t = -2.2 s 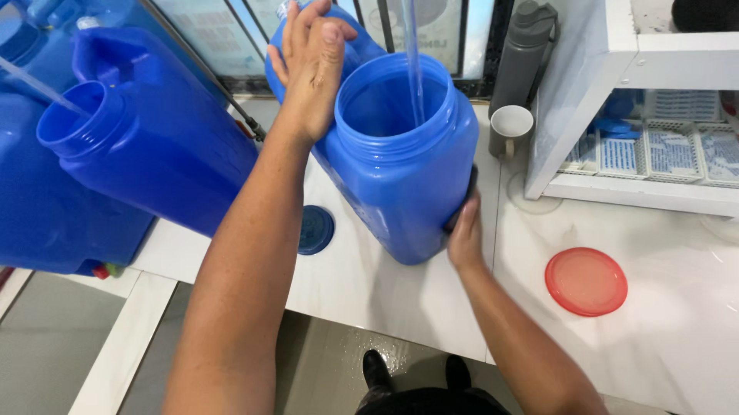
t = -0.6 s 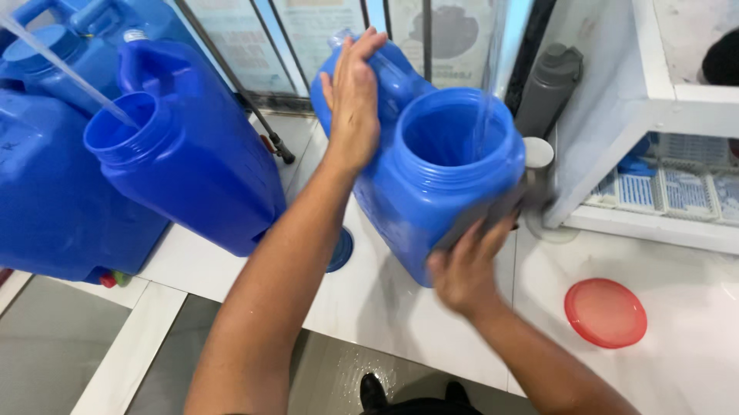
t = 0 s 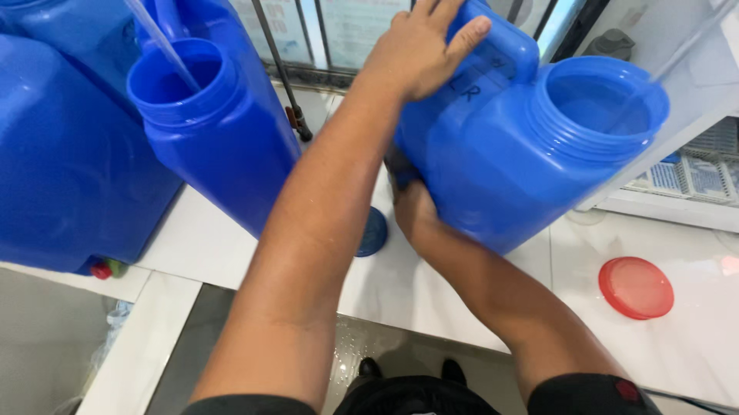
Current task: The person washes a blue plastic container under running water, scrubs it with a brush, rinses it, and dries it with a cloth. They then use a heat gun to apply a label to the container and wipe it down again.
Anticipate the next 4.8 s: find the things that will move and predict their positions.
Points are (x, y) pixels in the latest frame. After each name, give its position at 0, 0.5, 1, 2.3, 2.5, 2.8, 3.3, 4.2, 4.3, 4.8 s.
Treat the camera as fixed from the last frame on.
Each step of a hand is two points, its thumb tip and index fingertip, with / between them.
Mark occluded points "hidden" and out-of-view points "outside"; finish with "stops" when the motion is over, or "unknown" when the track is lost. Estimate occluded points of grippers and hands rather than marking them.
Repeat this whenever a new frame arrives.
dark gray cloth: (401, 169) (423, 130) (455, 76) (537, 68) (502, 39) outside (561, 167) (506, 243) (516, 239) (564, 169)
left hand: (483, 32)/outside (487, 39)/outside outside (425, 26)/outside (420, 34)/outside (427, 34)/(400, 4) (413, 40)/(389, 9) (432, 68)/(386, 34) (431, 67)/(384, 35) (430, 66)/(436, 68)
right hand: (396, 176)/(394, 145) (390, 189)/(390, 171) (404, 108)/(411, 65) (550, 94)/(516, 102) (524, 106)/(489, 111) (458, 8)/outside (536, 201)/(552, 156) (512, 237)/(521, 221) (499, 246)/(526, 226) (495, 215)/(536, 186)

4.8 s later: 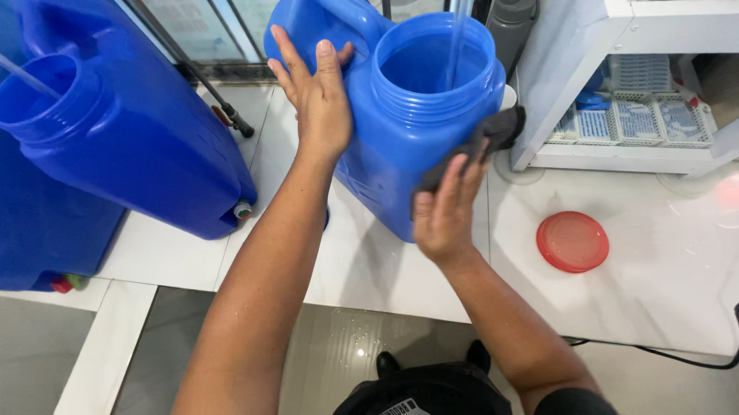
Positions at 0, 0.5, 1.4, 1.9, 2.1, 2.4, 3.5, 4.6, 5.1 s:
dark gray cloth: (479, 144) (492, 110) (656, 225) (612, 188) (655, 203) (678, 145) (514, 279) (201, 211) (252, 185)
red round lid: (572, 241) (572, 241) (620, 244) (673, 190) (635, 180) (732, 223) (589, 225) hidden hidden
left hand: (324, 52)/(348, 53) (322, 59)/(329, 48) (606, 282)/(579, 213) (567, 183)/(610, 150) (542, 176)/(629, 142) (703, 223)/(662, 157) (387, 271)/(376, 251) unknown
right hand: (422, 197)/(451, 164) (484, 143)/(497, 106) (685, 225)/(655, 208) (631, 233)/(612, 193) (648, 265)/(627, 224) (713, 157)/(670, 132) (529, 250)/(496, 237) (215, 217)/(189, 211) (249, 198)/(219, 193)

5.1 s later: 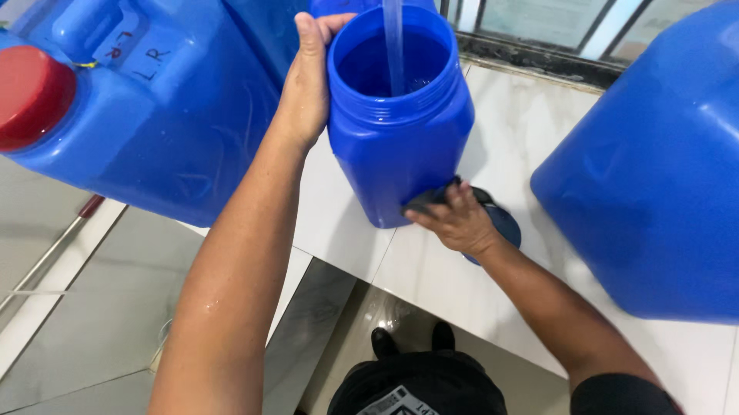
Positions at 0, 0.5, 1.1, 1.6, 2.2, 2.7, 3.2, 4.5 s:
dark gray cloth: (436, 199) (442, 53) (405, 218) (463, 192) outside (404, 155) (437, 132) (333, 34)
left hand: (298, 19)/(364, 24) (286, 21)/(352, 28) (318, 17)/(371, 27) (310, 24)/(352, 14) (314, 29)/(355, 20) (313, 38)/(354, 25) (325, 36)/(357, 22) (331, 56)/(334, 19)
right hand: (421, 209)/(404, 202) (443, 27)/outside (398, 228)/(378, 217) (465, 123)/(446, 123) outside (380, 184)/(386, 153) (416, 159)/(416, 135) (461, 136)/(507, 73)

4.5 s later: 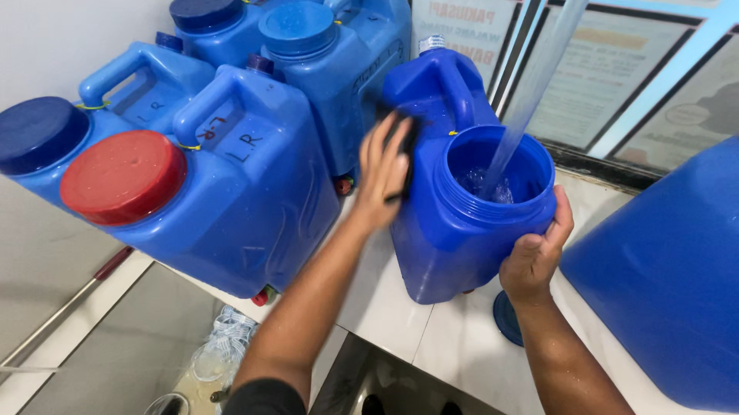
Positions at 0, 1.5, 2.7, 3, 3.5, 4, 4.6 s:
dark gray cloth: (402, 144) (382, 126) outside (666, 346) (603, 346) (662, 348) (660, 369)
dark blue round lid: (508, 317) (508, 317) (525, 326) (564, 345) (568, 308) (584, 313) (623, 382)
left hand: (401, 162)/(401, 132) (388, 161)/(383, 129) (531, 366)/(499, 293) (557, 384)/(542, 299) (531, 302)/(588, 274) (554, 306)/(595, 269) (664, 370)/(647, 293)
right hand: (530, 242)/(557, 189) (534, 254)/(555, 200) (682, 401)/(612, 379) (642, 368)/(640, 332) (594, 361)/(591, 311) (645, 368)/(663, 311) (699, 396)/(666, 350)

